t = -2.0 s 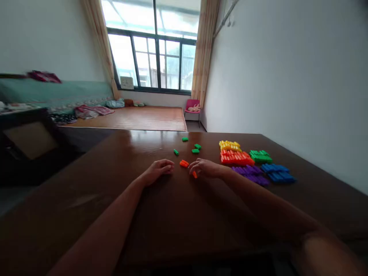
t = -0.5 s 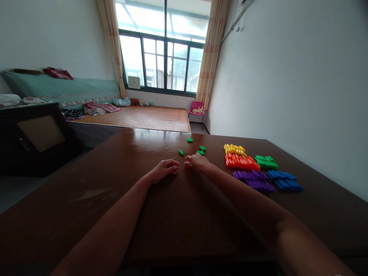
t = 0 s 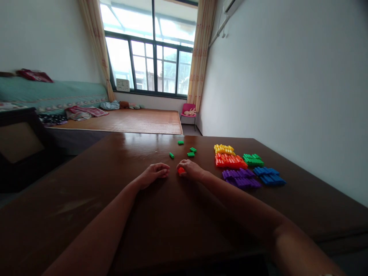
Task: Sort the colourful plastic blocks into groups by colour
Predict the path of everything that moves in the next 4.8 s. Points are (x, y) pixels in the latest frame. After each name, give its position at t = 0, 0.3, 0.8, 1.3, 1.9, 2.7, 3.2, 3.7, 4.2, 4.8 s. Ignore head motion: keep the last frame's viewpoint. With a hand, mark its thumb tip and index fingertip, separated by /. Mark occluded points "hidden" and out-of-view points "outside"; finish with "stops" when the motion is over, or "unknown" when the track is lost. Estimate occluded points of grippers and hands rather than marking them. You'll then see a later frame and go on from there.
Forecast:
orange plastic block: (181, 171) (200, 154) (219, 155) hidden hidden hidden hidden hidden hidden hidden
green plastic block: (190, 155) (190, 155) (190, 155) (189, 155) (249, 150) hidden hidden hidden hidden hidden
green plastic block: (193, 150) (193, 150) (193, 150) (193, 150) (193, 150) (193, 150) (195, 152) (252, 146) hidden hidden
left hand: (169, 171)/(170, 170) (169, 171)/(170, 170) (169, 170)/(170, 169) (168, 171)/(170, 170) (169, 169)/(170, 169) (169, 169)/(170, 169) (168, 169)/(170, 169) (169, 166)/(170, 166) (168, 165)/(169, 165) (155, 164)/(156, 163)
right hand: (181, 176)/(177, 174) (197, 163)/(193, 159) (223, 156)/(218, 151) (189, 159)/(187, 157) (249, 153)/(249, 151) (203, 151)/(203, 150) (194, 155)/(196, 153) (250, 148)/(252, 149) (251, 150)/(255, 152) (183, 148)/(182, 144)

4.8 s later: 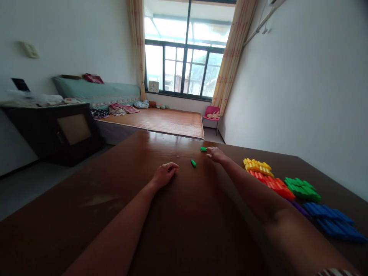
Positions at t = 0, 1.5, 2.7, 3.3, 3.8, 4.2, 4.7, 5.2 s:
green plastic block: (204, 149) (302, 182) hidden hidden hidden hidden hidden hidden
green plastic block: (194, 163) (194, 163) (241, 173) (306, 182) hidden hidden hidden hidden
bunch of blue blocks: (335, 222) (335, 222) (335, 222) (335, 222) (335, 222) (335, 222) (335, 222) (305, 209)
left hand: (177, 169)/(178, 169) (180, 168)/(178, 166) (179, 168)/(178, 167) (179, 167)/(177, 165) (178, 167)/(176, 164) (182, 172)/(181, 166) (190, 181)/(185, 171) (244, 224)/(239, 187)
right hand: (207, 155)/(206, 150) (300, 188)/(294, 177) (243, 178)/(238, 169) (310, 190)/(299, 181) outside outside/(366, 227) (362, 216)/(343, 210) (311, 211)/(304, 201)

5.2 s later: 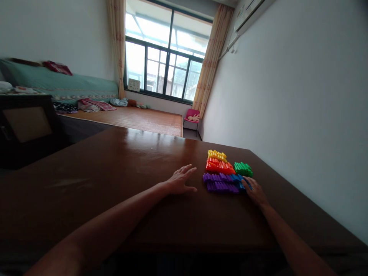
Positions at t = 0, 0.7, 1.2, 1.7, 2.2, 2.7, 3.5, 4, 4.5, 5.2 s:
bunch of blue blocks: (240, 182) (181, 160) (170, 162) (173, 164) (171, 165) (159, 153) (165, 152) (158, 149) (158, 149) hidden
bunch of purple blocks: (220, 182) (181, 179) (175, 180) (176, 183) (159, 164) (145, 159) (132, 163) (123, 166) stops
bunch of orange blocks: (220, 166) (220, 166) (220, 166) (220, 166) (208, 165) (174, 167) (173, 158) (160, 158) (164, 161) (136, 162)
bunch of yellow blocks: (217, 156) (217, 156) (217, 156) (217, 156) (217, 156) (217, 156) (217, 156) (216, 158) (195, 157) (156, 151)
left hand: (195, 192)/(195, 168) (171, 185)/(176, 164) (166, 165)/(167, 160) (170, 165)/(176, 155) (191, 205)/(198, 200) (169, 169)/(166, 168) (167, 165)/(171, 164) (181, 176)/(183, 176) (175, 176)/(177, 174) (148, 155)/(150, 145)
right hand: (243, 182)/(242, 178) (186, 165)/(188, 160) (174, 160)/(170, 155) (224, 152)/(222, 154) (211, 160)/(214, 162) (188, 153)/(182, 151) (225, 158)/(223, 158) (221, 148)/(221, 149) (192, 153)/(194, 154) (155, 138)/(151, 143)

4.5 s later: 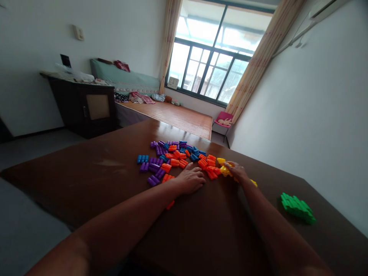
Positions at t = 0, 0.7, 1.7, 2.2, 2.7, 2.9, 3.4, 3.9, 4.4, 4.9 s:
bunch of orange blocks: (193, 165) (165, 160) (181, 164) (175, 159) (163, 154) hidden hidden hidden hidden hidden
bunch of yellow blocks: (225, 168) (183, 151) (187, 156) (189, 156) (181, 152) hidden hidden hidden hidden hidden
bunch of green blocks: (297, 208) (297, 208) (288, 201) (247, 185) (202, 166) (198, 171) (189, 171) (187, 170) hidden hidden
pile of multicoloured blocks: hidden hidden hidden hidden hidden (176, 162) (170, 165) (170, 162) (168, 160) (171, 160)
left hand: (203, 186)/(206, 185) (178, 154)/(182, 143) (180, 155)/(184, 153) (185, 158)/(189, 159) (193, 174)/(192, 158) (193, 176)/(192, 156) (174, 149)/(175, 142) (157, 139)/(161, 132) (142, 140)/(144, 137) (156, 150)/(152, 147)
right hand: (225, 163)/(226, 164) (189, 137)/(183, 142) (295, 195)/(295, 194) (253, 179)/(250, 178) (207, 159)/(206, 158) (200, 154)/(200, 155) (177, 137)/(175, 141) (206, 194)/(205, 171) (185, 167)/(186, 159) (205, 167)/(202, 165)

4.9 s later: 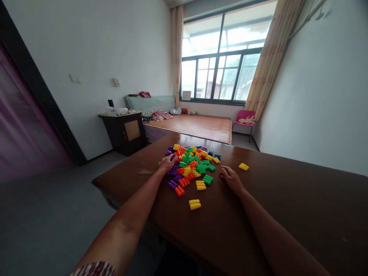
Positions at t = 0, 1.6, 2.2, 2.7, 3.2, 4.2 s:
pile of multicoloured blocks: (190, 165) (203, 178) (206, 178) (211, 186) (210, 188) (210, 191)
right hand: (221, 169)/(219, 167) (236, 165)/(231, 166) stops

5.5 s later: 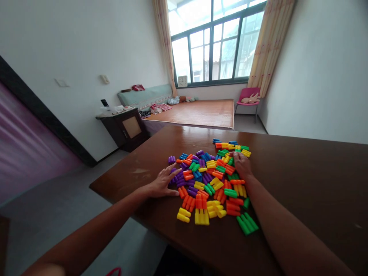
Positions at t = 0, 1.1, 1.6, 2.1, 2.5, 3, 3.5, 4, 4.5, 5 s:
pile of multicoloured blocks: (210, 180) (218, 169) (214, 161) (213, 162) (210, 162) stops
left hand: (178, 195)/(181, 170) (213, 174)/(217, 172) (239, 205)/(241, 201) (191, 151)/(192, 147) (191, 152)/(193, 147) (194, 155)/(196, 151) (194, 154)/(196, 152) (203, 161)/(207, 154) (199, 155)/(200, 149) (199, 156)/(202, 154)
right hand: (235, 153)/(230, 154) (244, 151)/(239, 152) (244, 151)/(240, 152) (251, 151)/(249, 149) (234, 146)/(227, 143) (233, 150)/(229, 152) (218, 144)/(217, 140) (205, 160)/(206, 155) (217, 150)/(217, 148) (242, 148)/(244, 146)

